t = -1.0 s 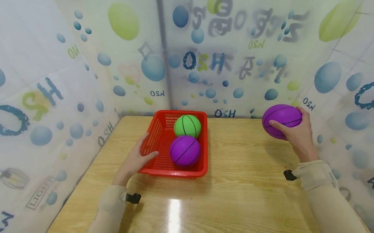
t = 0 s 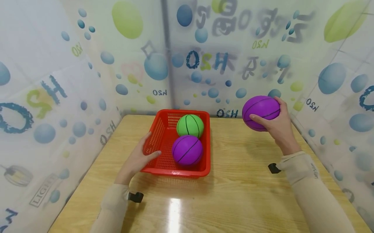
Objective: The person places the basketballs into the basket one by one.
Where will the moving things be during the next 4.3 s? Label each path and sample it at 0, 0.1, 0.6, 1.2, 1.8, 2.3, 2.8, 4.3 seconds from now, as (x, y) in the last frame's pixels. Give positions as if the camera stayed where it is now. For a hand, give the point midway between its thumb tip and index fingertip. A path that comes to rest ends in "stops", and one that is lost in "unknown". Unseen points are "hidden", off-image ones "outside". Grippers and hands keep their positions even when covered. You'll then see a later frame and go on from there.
purple basketball: (261, 113) (260, 113) (253, 111) (244, 110) (232, 110) (224, 109) (212, 111) (189, 115)
right hand: (262, 105) (260, 104) (254, 103) (244, 102) (232, 102) (223, 102) (210, 103) (186, 107)

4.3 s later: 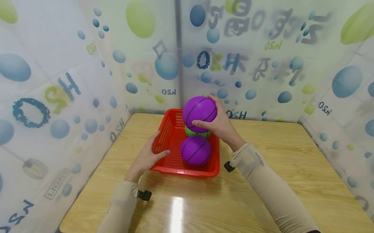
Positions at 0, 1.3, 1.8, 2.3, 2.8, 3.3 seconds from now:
purple basketball: (200, 115) (175, 126) stops
right hand: (197, 107) (192, 110) (195, 110) (200, 109) (209, 105) (224, 105)

